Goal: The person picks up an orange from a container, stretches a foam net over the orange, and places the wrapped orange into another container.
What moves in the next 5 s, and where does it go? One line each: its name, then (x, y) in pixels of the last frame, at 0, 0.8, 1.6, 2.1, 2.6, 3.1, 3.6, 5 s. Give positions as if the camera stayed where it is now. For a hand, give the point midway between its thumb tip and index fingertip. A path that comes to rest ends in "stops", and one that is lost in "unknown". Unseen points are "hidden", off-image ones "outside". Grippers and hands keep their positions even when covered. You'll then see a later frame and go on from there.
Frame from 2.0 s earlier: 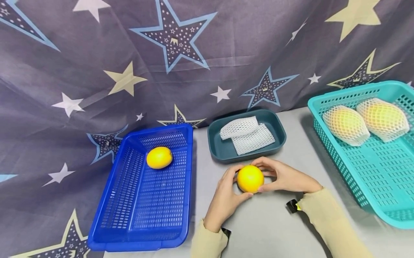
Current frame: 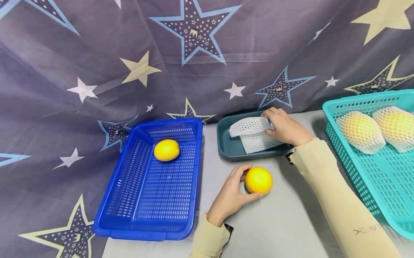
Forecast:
white foam net: (249, 126) (247, 129) (248, 122) (246, 145) (244, 161) (241, 162) (246, 183) (261, 180)
left hand: (252, 179) (252, 180) (253, 179) (253, 178) (251, 173) (243, 163) (247, 172) (242, 167)
right hand: (257, 124) (256, 126) (262, 127) (261, 150) (259, 162) (257, 159) (256, 157) (256, 167)

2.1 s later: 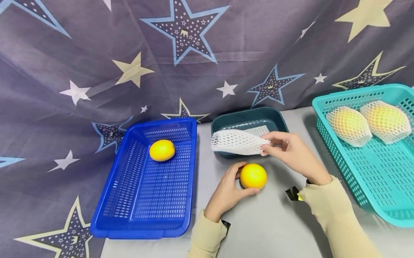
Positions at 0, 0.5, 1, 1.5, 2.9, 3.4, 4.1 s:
white foam net: (239, 142) (237, 157) (234, 158) (239, 178) (254, 175) stops
left hand: (247, 174) (245, 169) (236, 160) (240, 168) (235, 163) (233, 167) (233, 169)
right hand: (254, 146) (252, 158) (249, 155) (248, 153) (249, 163) (254, 159) (254, 160)

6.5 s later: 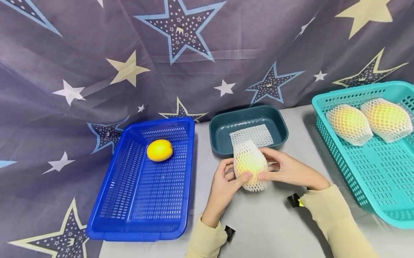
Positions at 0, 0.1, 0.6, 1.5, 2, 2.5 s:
orange: (251, 168) (252, 169) (251, 168) (281, 156) (313, 152) (334, 153)
white foam net: (250, 166) (251, 166) (251, 165) (281, 153) (313, 149) (334, 151)
left hand: (240, 165) (240, 164) (239, 163) (266, 154) (294, 151) (314, 154)
right hand: (248, 162) (246, 163) (244, 162) (275, 151) (304, 147) (326, 147)

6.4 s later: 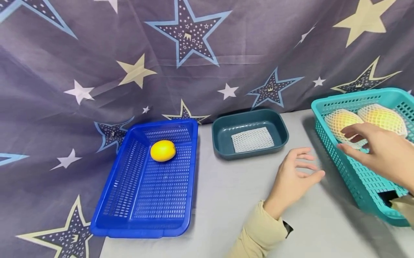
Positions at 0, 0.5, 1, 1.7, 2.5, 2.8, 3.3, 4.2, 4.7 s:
left hand: (310, 160) (279, 162) (247, 165) (229, 172) (189, 152) (176, 143) (167, 137) (164, 149) (163, 148)
right hand: (332, 140) (294, 152) (270, 163) (241, 168) (193, 171) (187, 173) stops

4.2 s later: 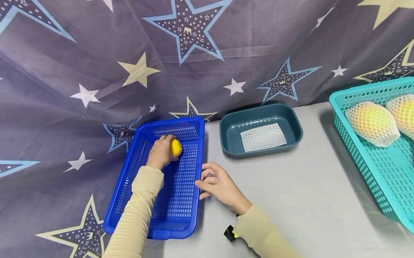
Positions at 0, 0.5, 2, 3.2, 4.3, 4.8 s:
orange: (172, 148) (172, 147) (174, 159) (206, 170) (257, 174) (263, 178)
left hand: (171, 148) (170, 147) (175, 157) (206, 168) (253, 169) (261, 174)
right hand: (192, 175) (193, 175) (196, 167) (207, 170) (255, 173) (261, 177)

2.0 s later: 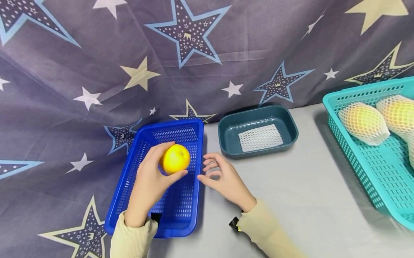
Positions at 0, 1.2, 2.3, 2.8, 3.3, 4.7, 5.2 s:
orange: (175, 159) (205, 169) (254, 172) (260, 176) stops
left hand: (176, 157) (206, 166) (251, 168) (258, 173) stops
right hand: (195, 167) (206, 168) (253, 171) (259, 175) (260, 175) (256, 134) (258, 134)

